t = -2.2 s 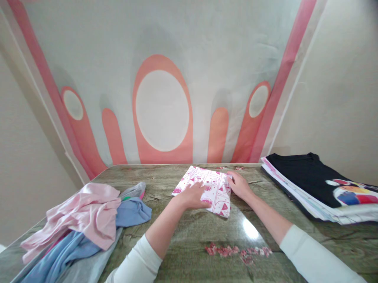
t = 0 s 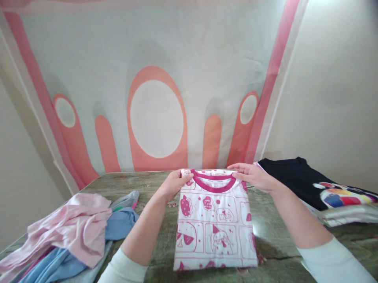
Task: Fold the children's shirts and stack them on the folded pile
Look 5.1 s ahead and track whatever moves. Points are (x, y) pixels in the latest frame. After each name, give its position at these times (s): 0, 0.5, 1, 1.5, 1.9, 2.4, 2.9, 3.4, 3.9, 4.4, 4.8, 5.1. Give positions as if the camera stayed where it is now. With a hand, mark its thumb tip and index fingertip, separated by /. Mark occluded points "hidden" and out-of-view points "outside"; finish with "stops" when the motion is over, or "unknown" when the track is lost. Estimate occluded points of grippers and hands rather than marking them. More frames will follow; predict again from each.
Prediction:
white shirt with pink cartoon print: (215, 219) (214, 220) (214, 220) (213, 220) (213, 219) (213, 219) (214, 215) (210, 213) (212, 214) (213, 213) (214, 211) (215, 208)
left hand: (195, 177)/(197, 178) (192, 189)/(192, 181) (210, 208)/(209, 192) (188, 199)/(185, 189) (190, 194)/(185, 185) (189, 195)/(188, 183) (188, 193)/(187, 182) (185, 189)/(184, 178) (224, 185)/(222, 176) (223, 182)/(220, 183) (222, 179)/(220, 180) (223, 177)/(220, 178)
right hand: (234, 176)/(228, 171) (227, 188)/(227, 184) (227, 190)/(225, 187) (226, 193)/(225, 189) (226, 194)/(222, 187) (226, 189)/(224, 187) (224, 183)/(223, 184) (224, 186)/(222, 180) (227, 183)/(224, 175) (240, 208)/(234, 198) (254, 240)/(244, 213) (252, 228)/(246, 215)

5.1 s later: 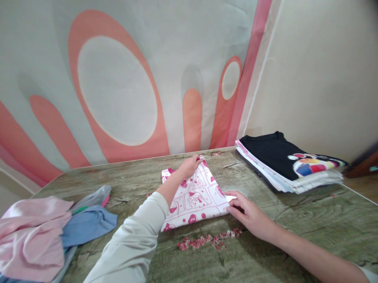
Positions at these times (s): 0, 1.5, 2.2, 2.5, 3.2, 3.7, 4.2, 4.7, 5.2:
white shirt with pink cartoon print: (194, 193) (192, 190) (189, 186) (189, 185) (189, 183) (189, 184) (188, 186) stops
left hand: (203, 161)/(200, 161) (209, 224)/(212, 201) (201, 218)/(205, 198) (189, 213)/(199, 200) (189, 203)/(194, 193) (187, 204)/(194, 193) (201, 222)/(204, 201) (199, 217)/(203, 200) (204, 230)/(212, 214)
right hand: (229, 208)/(224, 196) (229, 210)/(226, 202) (219, 214)/(211, 206) (208, 210)/(199, 205) (203, 199)/(196, 192) (225, 200)/(214, 192) (223, 206)/(217, 206) (206, 221)/(200, 202) (216, 203)/(213, 186)

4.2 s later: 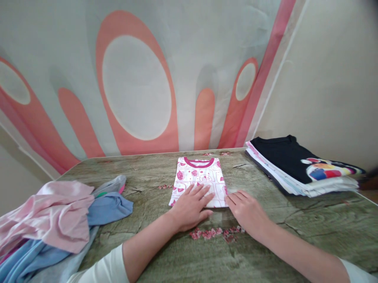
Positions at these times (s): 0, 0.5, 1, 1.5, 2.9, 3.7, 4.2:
left hand: (213, 213)/(215, 195) (211, 209)/(214, 195) (216, 221)/(224, 208) (222, 232)/(230, 217) (216, 223)/(215, 200) (169, 174)/(169, 166) (171, 171)/(172, 167)
right hand: (234, 202)/(227, 201) (218, 213)/(212, 195) (226, 198)/(223, 182) (223, 188)/(221, 176) (208, 183)/(204, 170) (199, 187)/(194, 176) (189, 237)/(179, 210)

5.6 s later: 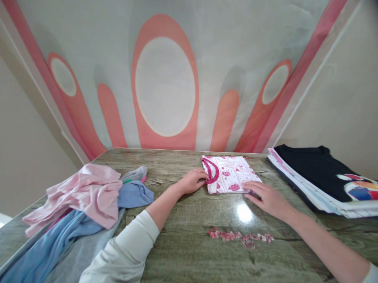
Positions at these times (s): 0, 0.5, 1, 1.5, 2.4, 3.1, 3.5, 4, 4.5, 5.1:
left hand: (206, 183)/(211, 182) (204, 184)/(205, 184) (213, 196)/(208, 192) (209, 191)/(208, 193) (217, 189)/(218, 183) (219, 190)/(222, 174) (216, 190)/(225, 178) (215, 189)/(225, 179) (214, 189)/(223, 180) (218, 193)/(227, 185)
right hand: (249, 195)/(243, 189) (219, 193)/(214, 189) (221, 190)/(214, 187) (222, 189)/(215, 187) (229, 185)/(225, 184) (267, 183)/(264, 179) (271, 184)/(263, 179) (269, 187)/(267, 187) (270, 191)/(266, 190) (234, 221)/(225, 200)

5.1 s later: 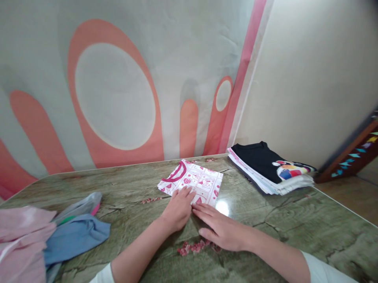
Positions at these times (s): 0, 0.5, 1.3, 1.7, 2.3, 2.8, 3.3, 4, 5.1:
white shirt with pink cartoon print: (194, 182) (194, 185) (194, 188) (194, 188) (196, 192) (196, 196) (196, 200) stops
left hand: (187, 206)/(196, 194) (181, 203)/(194, 192) (197, 211)/(201, 195) (199, 217)/(199, 196) (200, 219)/(200, 201) (206, 225)/(204, 205) (157, 182)/(160, 180) (168, 181)/(168, 176) (178, 188)/(177, 177)
right hand: (202, 234)/(193, 213) (218, 206)/(208, 202) (215, 208)/(206, 215) (207, 230)/(197, 206) (196, 200)/(189, 189) (197, 183)/(196, 172) (192, 184)/(193, 173) (187, 190)/(187, 181) (190, 187)/(192, 175)

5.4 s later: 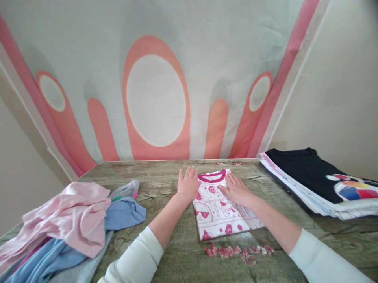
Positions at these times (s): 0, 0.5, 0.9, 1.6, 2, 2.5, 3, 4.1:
white shirt with pink cartoon print: (223, 203) (223, 203) (226, 200) (220, 193) (216, 185) (216, 184) (214, 183) (212, 184)
left hand: (201, 182)/(200, 171) (236, 210)/(224, 191) (235, 212)/(229, 192) (239, 217)/(242, 207) (236, 211)/(235, 198) (235, 217)/(239, 203) unknown
right hand: (220, 186)/(225, 175) (227, 179)/(229, 169) (234, 177)/(230, 171) (242, 178)/(242, 179) (243, 175)/(246, 180) (243, 180)/(246, 180) (250, 187)/(249, 178) (231, 183)/(233, 176)

